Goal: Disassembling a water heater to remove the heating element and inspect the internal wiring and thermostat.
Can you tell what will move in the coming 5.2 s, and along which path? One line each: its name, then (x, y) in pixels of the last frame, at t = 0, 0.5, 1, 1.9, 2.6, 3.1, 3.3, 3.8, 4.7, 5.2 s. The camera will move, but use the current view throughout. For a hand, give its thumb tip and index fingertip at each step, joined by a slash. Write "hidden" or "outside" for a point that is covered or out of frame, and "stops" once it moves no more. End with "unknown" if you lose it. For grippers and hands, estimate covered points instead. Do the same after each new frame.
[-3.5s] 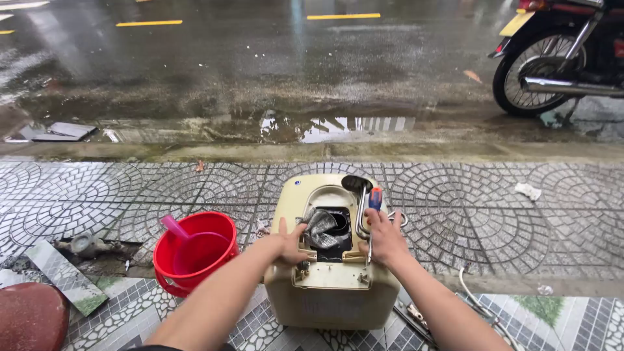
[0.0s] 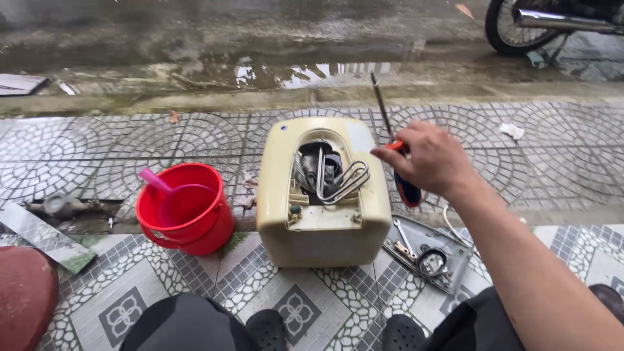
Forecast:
cream water heater: (323, 190) (323, 190) (323, 190) (322, 197) (320, 199) (319, 202) (322, 200) (318, 205) stops
metal heating element with flange: (338, 180) (338, 180) (338, 180) (338, 180) (338, 180) (338, 180) (338, 180) (322, 198) (334, 200) (318, 204)
orange and blue screwdriver: (396, 151) (399, 314) (396, 148) (393, 195) (393, 195) (379, 207) (386, 198) (370, 180) (372, 183) (378, 181)
gray mesh scouring cloth: (312, 173) (312, 173) (312, 173) (312, 173) (312, 173) (312, 173) (312, 173) (299, 179) (328, 190) (326, 173)
right hand: (376, 156)/(398, 153) (385, 312)/(381, 313) (375, 138)/(386, 151) (361, 198)/(389, 179) (362, 206)/(391, 192) (355, 232)/(381, 212) (364, 222)/(388, 201) (343, 183)/(365, 173) (347, 184)/(367, 176) (350, 186)/(371, 182)

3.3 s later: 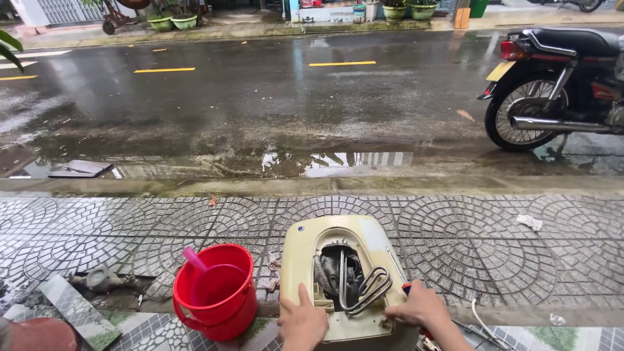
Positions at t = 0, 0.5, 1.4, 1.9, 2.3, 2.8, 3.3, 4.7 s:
orange and blue screwdriver: (408, 289) (391, 270) (393, 273) (398, 271) (399, 271) (397, 270) (394, 270) (393, 267)
gray mesh scouring cloth: (333, 271) (327, 266) (352, 278) (351, 262) (350, 249) (345, 259) (342, 317) (357, 301)
left hand: (317, 308)/(299, 287) (310, 268)/(321, 262) (345, 264)/(339, 275) (342, 285)/(339, 290) (346, 267)/(348, 257) (339, 278)/(333, 263) (336, 286)/(336, 289) (346, 309)/(351, 316)
right hand: (386, 313)/(409, 292) (365, 272)/(386, 262) (369, 273)/(387, 266) (372, 274)/(392, 272) (371, 273)/(392, 271) (371, 273)/(393, 268) (372, 274)/(390, 272) (372, 267)/(390, 268)

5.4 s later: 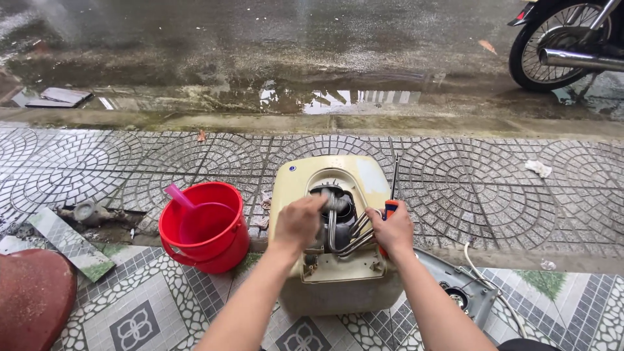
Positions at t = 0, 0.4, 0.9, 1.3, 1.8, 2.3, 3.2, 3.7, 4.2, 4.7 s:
metal heating element with flange: (346, 234) (353, 231) (348, 227) (337, 247) (352, 231) (367, 219) (366, 227) (350, 213) (354, 219) (375, 189)
orange and blue screwdriver: (391, 208) (393, 206) (389, 204) (332, 189) (291, 208) (302, 212) (301, 203) stops
gray mesh scouring cloth: (333, 202) (335, 220) (332, 228) (334, 227) (337, 225) (337, 225) (343, 233) (325, 223) (344, 246) (383, 204)
left hand: (327, 211)/(327, 206) (341, 242)/(341, 230) (337, 254)/(339, 258) (325, 179)/(342, 172) (298, 218)/(291, 208) (302, 220)/(303, 207) (335, 212)/(329, 203) (354, 224)/(347, 219) (337, 233)/(346, 230) (376, 226)/(380, 203)
right hand: (369, 209)/(389, 205) (369, 208)/(390, 204) (369, 210)/(388, 206) (330, 213)/(337, 180) (356, 217)/(376, 216) (395, 196)/(399, 219) (390, 209)/(393, 228) (363, 205)/(370, 219) (369, 205)/(377, 216) (399, 174)/(400, 192)

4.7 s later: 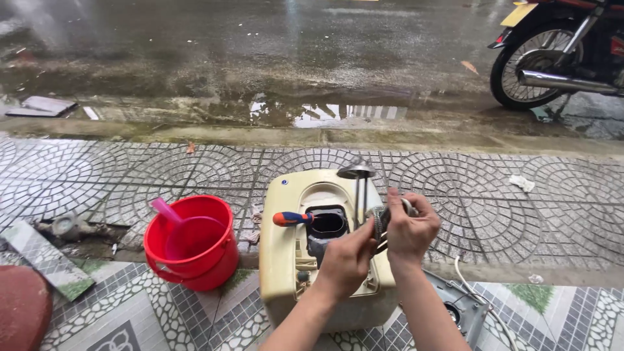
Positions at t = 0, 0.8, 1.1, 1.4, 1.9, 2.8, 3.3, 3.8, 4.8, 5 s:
metal heating element with flange: (369, 205) (317, 218) (345, 235) (364, 250) (370, 242) (368, 252) (366, 247) (380, 253) (376, 266) (380, 257)
gray mesh scouring cloth: (378, 220) (330, 229) (319, 234) (330, 233) (329, 231) (323, 203) (322, 203) (328, 218) (332, 247) (332, 247)
left hand: (370, 242)/(374, 218) (331, 215)/(323, 231) (343, 236)/(331, 252) (357, 241)/(332, 253) (337, 239)/(319, 245) (328, 214)/(326, 226) (328, 220)/(327, 215) (315, 227)/(320, 216) (302, 230)/(309, 212) (318, 221)/(323, 206)
right hand: (392, 190)/(394, 208) (316, 255)/(328, 255) (337, 224)/(335, 216) (336, 226)/(336, 222) (347, 227)/(358, 234) (344, 243)/(349, 238) (349, 241)/(355, 243) (355, 250)/(362, 248) (367, 244)/(371, 244) (371, 236)/(372, 239)

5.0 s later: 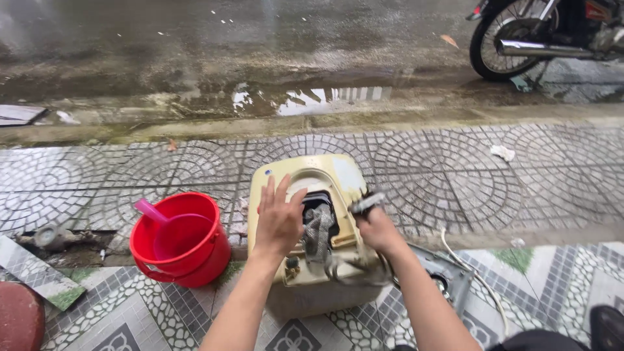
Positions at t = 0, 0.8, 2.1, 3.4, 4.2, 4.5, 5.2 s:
metal heating element with flange: (365, 237) (460, 195) (406, 176) (365, 198) (339, 190) (338, 187) (375, 194)
small silver wrench: hidden (407, 258) hidden (327, 180) (312, 179) (313, 180) (349, 192)
left hand: (300, 208)/(304, 192) (410, 276)/(418, 269) (411, 309)/(412, 304) (316, 193)/(329, 175) (296, 210)/(310, 194) (307, 210)/(307, 204) (340, 214)/(354, 195)
right hand: (354, 217)/(355, 220) (451, 159)/(460, 175) (391, 154)/(395, 162) (355, 177)/(359, 182) (329, 189)/(334, 191) (334, 194)/(336, 189) (331, 200)/(348, 189)

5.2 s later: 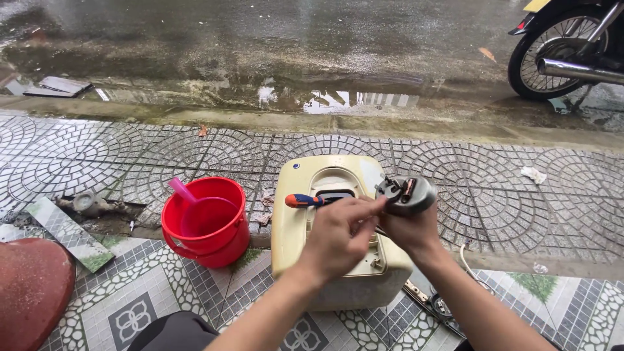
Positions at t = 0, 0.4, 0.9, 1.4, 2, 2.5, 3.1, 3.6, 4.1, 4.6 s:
metal heating element with flange: (407, 203) (414, 207) (403, 195) (387, 195) (391, 203) (389, 195) (392, 205) (394, 210) (391, 228) (386, 231)
small silver wrench: (383, 197) (400, 202) (381, 202) (369, 187) (373, 184) (360, 190) (344, 157) (376, 193) (370, 200) (372, 203)
left hand: (372, 217)/(388, 201) (383, 224)/(400, 203) (375, 222)/(373, 220) (362, 198)/(364, 198) (362, 193)/(363, 196) (355, 196)/(357, 194) (337, 176)/(339, 156) (363, 205)/(373, 193) (345, 200)/(359, 194) (346, 207)/(363, 203)
right hand: (361, 203)/(379, 195) (396, 193)/(403, 179) (378, 194)/(380, 186) (371, 197)/(382, 196) (378, 200)/(389, 194) (375, 196)/(385, 193) (364, 194)/(384, 201) (356, 218)/(375, 220) (367, 241)/(382, 243) (359, 253)/(372, 249)

